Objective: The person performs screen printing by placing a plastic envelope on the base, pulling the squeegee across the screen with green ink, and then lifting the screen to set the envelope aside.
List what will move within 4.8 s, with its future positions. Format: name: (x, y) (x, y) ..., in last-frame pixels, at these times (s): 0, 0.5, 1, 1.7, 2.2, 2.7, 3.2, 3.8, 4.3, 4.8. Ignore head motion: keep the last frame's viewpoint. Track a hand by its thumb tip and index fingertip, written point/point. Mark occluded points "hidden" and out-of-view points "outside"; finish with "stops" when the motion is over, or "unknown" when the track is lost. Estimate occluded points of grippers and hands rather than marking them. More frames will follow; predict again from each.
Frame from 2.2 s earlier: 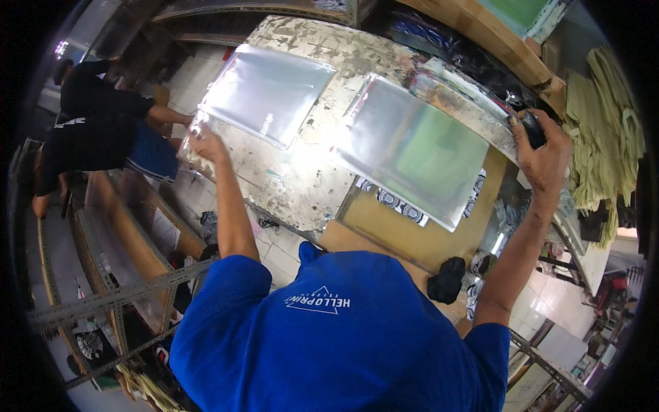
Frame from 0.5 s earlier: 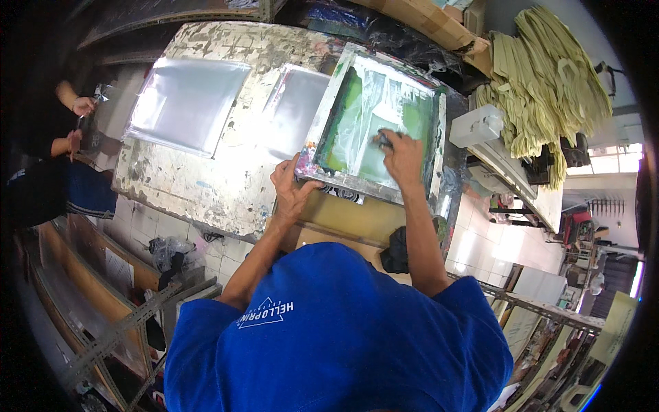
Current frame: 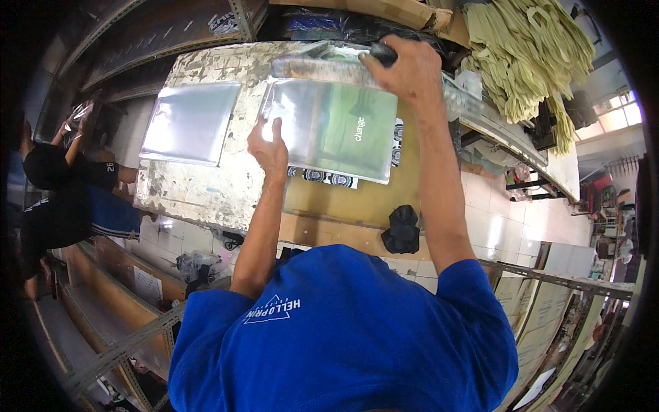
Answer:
screen printing frame with green mesh: (366, 70) (370, 57) (373, 47) (368, 47) (363, 45) (355, 46) (364, 50) (365, 112) (362, 117) (365, 117)
small dark squeegee: (383, 53) (389, 31) (411, 26) (419, 28) (413, 30) (404, 28) (383, 82) (363, 134) (362, 125) (368, 108)
clear plastic envelope: (329, 129) (326, 128) (266, 121) (187, 148) (179, 149) (190, 109) stops
left hand: (281, 124)/(263, 116) (281, 141)/(277, 139) (207, 125)/(208, 122) (151, 186)/(152, 187) (136, 186)/(135, 196) (346, 132)/(343, 111) (360, 135)/(356, 115) (310, 167)/(295, 148) (312, 183)/(294, 163) (310, 183)/(293, 162)
right hand: (368, 61)/(385, 47) (373, 35)/(390, 29) (388, 30)/(405, 18) (391, 28)/(407, 23) (387, 31)/(405, 25) (381, 27)/(399, 19) (376, 29)/(396, 22) (361, 136)/(364, 122) (365, 133)/(362, 109) (370, 116)/(366, 104)

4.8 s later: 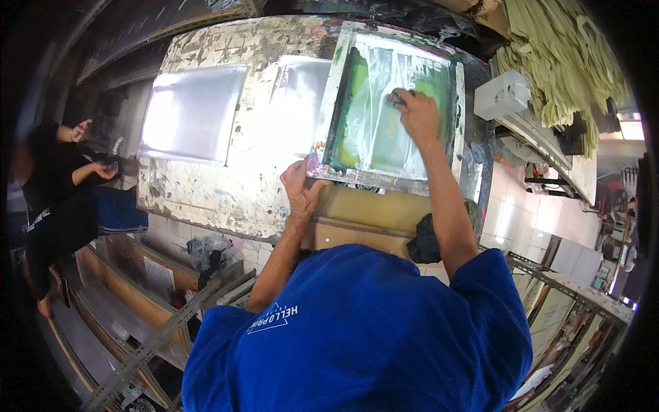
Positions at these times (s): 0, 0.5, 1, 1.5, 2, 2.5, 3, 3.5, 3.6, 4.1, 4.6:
screen printing frame with green mesh: (393, 109) (404, 90) (428, 36) (407, 28) (388, 31) (384, 34) (394, 105) (392, 109) (392, 108) (393, 108) (398, 105)
small dark squeegee: (397, 99) (432, 85) (450, 52) (468, 15) (471, 19) (474, 33) (408, 138) (385, 149) (388, 132) (397, 81) (402, 152)
clear plastic envelope: (299, 103) (299, 103) (349, 119) (296, 111) (178, 136) (175, 142) (179, 133) stops
left hand: (330, 182)/(310, 160) (297, 123)/(275, 105) (287, 146)/(281, 143) (208, 118)/(210, 114) (147, 193)/(148, 194) (145, 183)/(134, 198) (340, 166)/(305, 130) (334, 183)/(313, 160) (334, 184)/(313, 161) (335, 183)/(311, 158) (328, 159)/(299, 136)
right hand: (399, 108)/(396, 94) (413, 94)/(433, 71) (444, 8)/outside (440, 7)/outside (443, 16)/outside (446, 32)/(457, 18) (411, 142)/(413, 123) (383, 160)/(383, 130) (385, 145)/(386, 115) (397, 88)/(395, 72) (393, 157)/(402, 135)

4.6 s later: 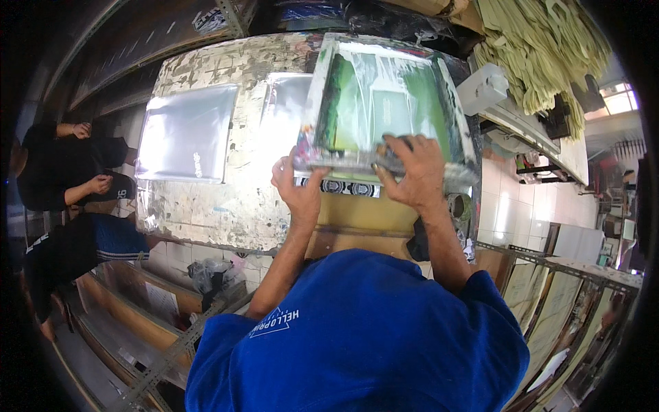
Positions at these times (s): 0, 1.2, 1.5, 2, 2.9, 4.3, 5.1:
screen printing frame with green mesh: (383, 108) (380, 43) (370, 42) (369, 43) (388, 86) (382, 116) (387, 85)
small dark squeegee: (391, 151) (434, 24) (435, 23) (440, 27) (407, 117) (385, 89) (407, 121)
clear plastic envelope: (286, 115) (314, 126) (210, 129) (184, 171) (196, 151) stops
left hand: (322, 167)/(292, 147) (246, 122)/(242, 119) (181, 171)/(177, 168) (160, 216)/(157, 217) (335, 141)/(288, 102) (329, 192)/(305, 170) (321, 149)/(288, 123)
right hand: (383, 157)/(390, 135) (406, 24)/(423, 8) (411, 27)/(423, 7) (413, 31)/(427, 13) (398, 125)/(411, 97) (387, 98)/(382, 78) (395, 135)/(408, 102)

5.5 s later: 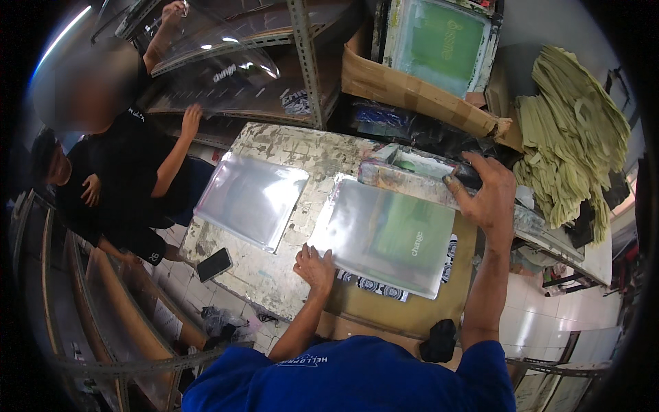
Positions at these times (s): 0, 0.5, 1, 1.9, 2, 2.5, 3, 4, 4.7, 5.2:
screen printing frame with green mesh: (443, 183) (445, 178) (439, 176) (433, 177) (431, 175) (429, 176) (433, 190) (446, 188) (447, 231) (421, 235)
small dark squeegee: (467, 175) (470, 163) (469, 164) (470, 159) (469, 159) (473, 162) (468, 178) hidden (441, 220) (415, 269)
clear plastic envelope: (383, 235) (383, 235) (389, 235) (384, 233) (376, 231) (280, 207) (283, 207) (365, 225) (365, 225) hidden
left hand: (329, 252)/(316, 245) (324, 253)/(318, 245) (322, 249)/(314, 238) (298, 221)/(290, 212) (285, 220)/(277, 211) (232, 221)/(226, 215) (234, 209)/(216, 207) (414, 294)/(422, 286) (370, 245)/(355, 221) (358, 286)/(347, 264)
right hand: (455, 183)/(467, 159) (454, 169)/(467, 146) (455, 171)/(468, 148) (452, 165)/(464, 146) (452, 165)/(465, 145) (454, 165)/(469, 148) (450, 178)/(465, 161) (453, 161)/(462, 156) (433, 224)/(444, 207) (414, 273)/(416, 250)

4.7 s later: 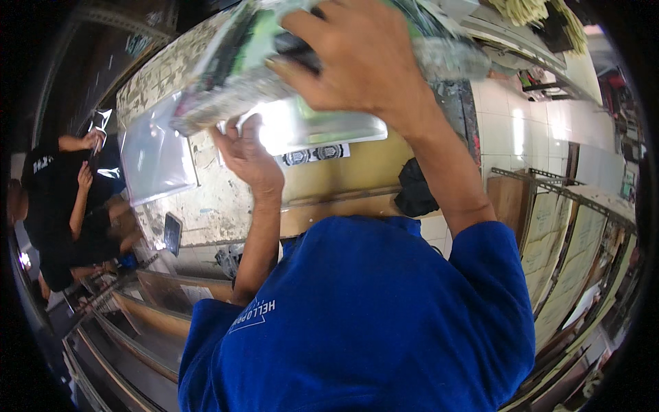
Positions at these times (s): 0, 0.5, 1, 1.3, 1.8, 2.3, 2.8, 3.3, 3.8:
screen printing frame with green mesh: (319, 57) (327, 72) (329, 71) (326, 65) (292, 54) (243, 8) (241, 6) (242, 13) (301, 60)
small dark squeegee: (297, 47) (337, 116) (328, 47) (325, 45) (317, 67) outside (305, 7) (313, 48) (319, 82)
clear plastic envelope: (299, 126) (299, 126) (299, 126) (299, 126) (299, 126) (283, 98) (248, 109) (174, 142) (147, 162)
left hand: (249, 128)/(224, 111) (294, 164)/(267, 149) (300, 165)/(267, 150) (295, 165)/(269, 151) (238, 137)/(204, 128) (243, 150)/(239, 152) (182, 142)/(182, 140) (152, 186)/(146, 194) (267, 137)/(227, 117)
right hand: (287, 60)/(290, 28) (339, 121)/(326, 94) (339, 56)/(318, 33) (335, 48)/(320, 35) (311, 78)/(306, 43) outside outside outside (319, 88)/(312, 58)

